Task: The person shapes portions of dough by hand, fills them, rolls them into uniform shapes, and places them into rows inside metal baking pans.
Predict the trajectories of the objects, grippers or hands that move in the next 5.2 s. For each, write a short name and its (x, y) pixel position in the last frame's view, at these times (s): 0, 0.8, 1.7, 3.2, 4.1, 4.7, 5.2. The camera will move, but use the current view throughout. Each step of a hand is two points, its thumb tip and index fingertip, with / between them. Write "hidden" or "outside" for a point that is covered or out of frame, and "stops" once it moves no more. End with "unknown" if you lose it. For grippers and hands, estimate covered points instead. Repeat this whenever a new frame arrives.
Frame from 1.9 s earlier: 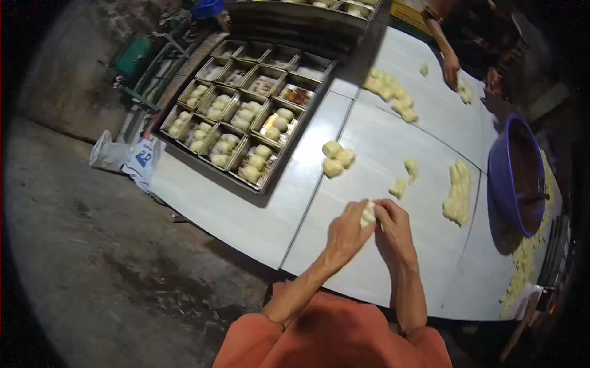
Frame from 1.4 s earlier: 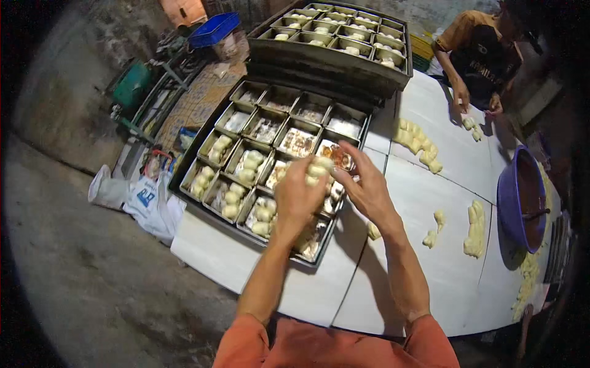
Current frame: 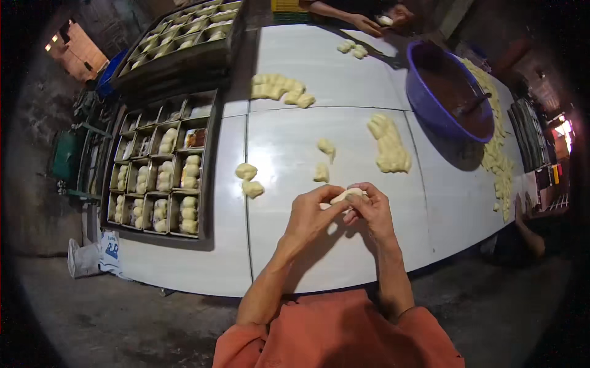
pale dough piece: (348, 197) (420, 153) (432, 118) (275, 199) (284, 235) stops
pale dough piece: (253, 190) (253, 190) (253, 190) (253, 190) (253, 190) (302, 212) (304, 199)
left hand: (351, 208)/(342, 189) (410, 189)/(380, 154) (386, 171)/(385, 165) (271, 202)/(275, 193) (237, 200)/(235, 186) (258, 184)/(257, 168) (303, 207)/(301, 198)
right hand: (351, 198)/(348, 187) (436, 145)/(432, 135) (434, 102)/(432, 104) (273, 205)/(276, 196) (271, 209)/(269, 196) (310, 216)/(309, 201) (305, 202)/(306, 194)

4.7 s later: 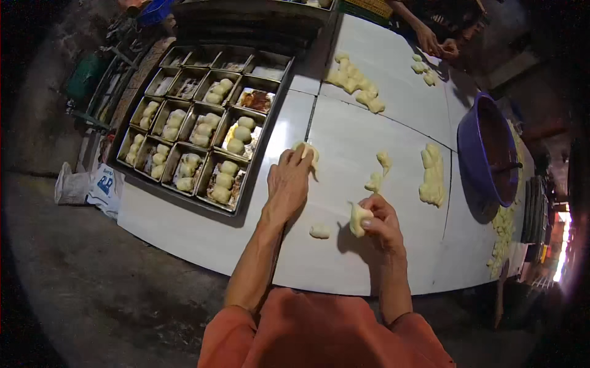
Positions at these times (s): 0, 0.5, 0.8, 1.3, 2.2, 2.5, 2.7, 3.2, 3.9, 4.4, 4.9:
pale dough piece: (360, 219) (358, 204) (384, 195) (486, 162) (430, 177) (352, 187) (338, 186) (332, 194) (328, 211) stops
left hand: (305, 169)/(309, 153) (354, 211)/(352, 201) (393, 201)/(380, 166) (396, 210)/(389, 188) (407, 186)/(411, 186) (339, 185)/(341, 182) (335, 189)/(332, 180) (331, 189)/(331, 183) (328, 203)/(334, 203) (327, 224)/(306, 188) (307, 197)/(292, 180)
right hand: (365, 224)/(366, 209) (356, 207)/(358, 198) (379, 201)/(382, 193) (491, 157)/(488, 155) (437, 160)/(433, 158) (354, 195)/(359, 173) (337, 197)/(339, 183) (329, 209)/(329, 188) (332, 211)/(334, 201) (337, 208)/(336, 206) (302, 152)/(307, 146)

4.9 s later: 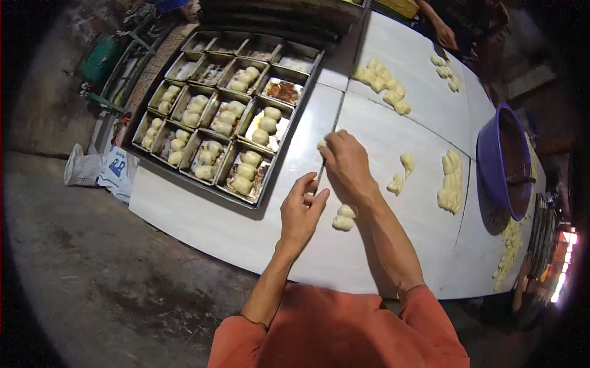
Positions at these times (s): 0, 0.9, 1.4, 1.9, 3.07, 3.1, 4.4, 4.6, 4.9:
pale dough piece: (325, 146) (402, 183) (466, 176) (495, 177) (358, 170) (357, 169) (354, 199) (349, 199) (348, 209)
left hand: (327, 194)/(313, 176) (393, 181)/(381, 156) (438, 211)/(429, 177) (403, 204)/(399, 194) (353, 173)/(353, 168) (355, 173)/(353, 167) (349, 186)/(346, 180) (346, 220)/(325, 189) (352, 214)/(340, 190)
right hand: (325, 149)/(330, 142) (393, 186)/(399, 176) (481, 176)/(479, 165) (485, 174)/(485, 173) (355, 184)/(358, 170) (355, 183)/(357, 171) (360, 202)/(360, 191) (361, 198)/(359, 195) (355, 200)/(350, 200)

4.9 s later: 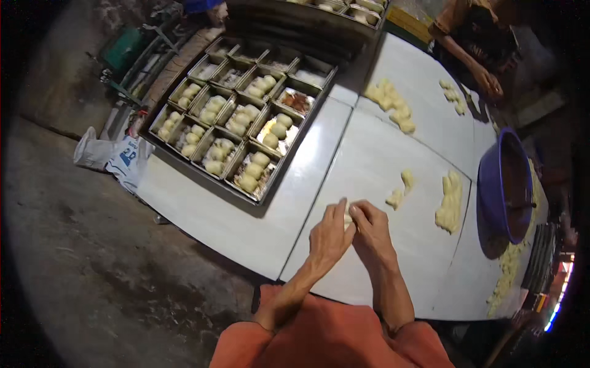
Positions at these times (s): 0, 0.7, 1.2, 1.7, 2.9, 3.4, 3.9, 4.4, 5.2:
pale dough piece: (348, 219) (307, 101) (306, 98) (304, 93) stops
pale dough piece: hidden hidden hidden (445, 179) (322, 216) (338, 214) (372, 215) (375, 219) (498, 202)
left hand: (351, 224)/(342, 200) (305, 103)/(292, 92) (338, 120)/(331, 94) (444, 201)/(438, 166) (311, 220)/(302, 210) (320, 226)/(315, 203) (361, 221)/(354, 211) (365, 220)/(360, 213) (424, 239)/(420, 219)
right hand: (355, 210)/(350, 210) (390, 189)/(386, 187) (460, 223)/(460, 225) (444, 189)/(449, 178) (339, 218)/(341, 199) (342, 218)/(341, 209) (384, 215)/(372, 205) (378, 219)/(379, 214) (506, 199)/(502, 198)

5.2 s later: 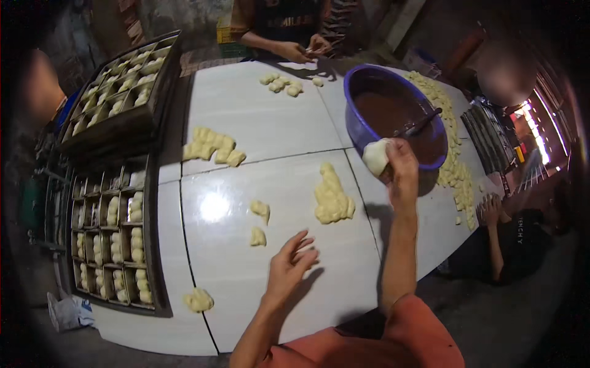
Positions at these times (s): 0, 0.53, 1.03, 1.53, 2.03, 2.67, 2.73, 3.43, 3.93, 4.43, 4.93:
pale dough piece: (377, 156) (382, 140) (329, 196) (236, 260) (225, 273) (238, 278) (244, 281) (251, 288) stops
pale dough piece: (203, 299) (203, 299) (203, 299) (203, 299) (203, 299) (203, 299) (203, 299) (200, 295) (245, 276) (287, 261) (395, 146)
left hand: (313, 252)/(302, 232) (286, 259)/(284, 248) (300, 219)/(310, 211) (230, 262)/(233, 252) (217, 259)/(226, 256) (242, 278)/(245, 268) (239, 276)/(244, 269) (208, 306)/(192, 289) (225, 301)/(205, 282) (288, 270)/(271, 240) (333, 244)/(324, 221)
right hand: (385, 146)/(381, 147) (376, 143)/(376, 146) (334, 169)/(328, 172) (242, 272)/(237, 248) (231, 279)/(227, 273) (240, 267)/(245, 264) (243, 267)/(245, 263) (209, 297)/(205, 281) (251, 281)/(248, 250) (283, 267)/(286, 253) (399, 138)/(396, 137)

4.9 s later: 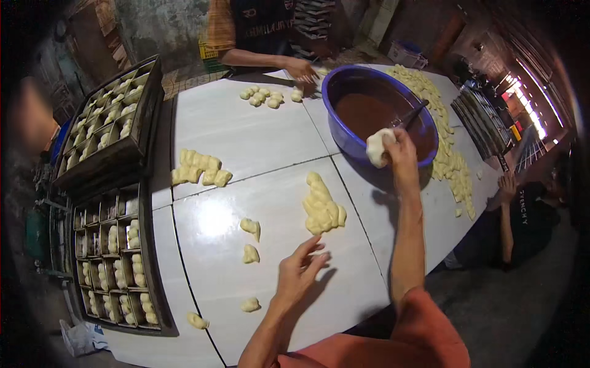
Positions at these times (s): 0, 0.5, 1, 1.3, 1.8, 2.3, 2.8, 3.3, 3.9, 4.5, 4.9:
pale dough piece: (379, 147) (373, 137) (294, 232) (251, 258) (242, 272) (240, 269) (245, 284) (246, 290) (244, 289) stops
pale dough piece: (197, 320) (197, 320) (197, 320) (197, 320) (197, 320) (197, 320) (197, 320) (197, 320) (210, 317) (279, 281) (366, 175)
left hand: (325, 255)/(315, 233) (301, 260)/(297, 248) (277, 238)/(291, 235) (244, 263)/(247, 254) (231, 262)/(237, 258) (236, 274)/(240, 263) (238, 281)/(245, 275) (251, 297)/(217, 275) (212, 319)/(204, 304) (296, 281)/(274, 254) (333, 261)/(315, 232)
right hand: (383, 138)/(381, 137) (368, 140)/(370, 142) (297, 215)/(292, 211) (252, 271)/(248, 250) (239, 276)/(238, 270) (245, 285)/(236, 270) (239, 279)/(240, 271) (250, 281)/(249, 279) (230, 306)/(225, 293) (284, 278)/(282, 266) (379, 166)/(375, 161)

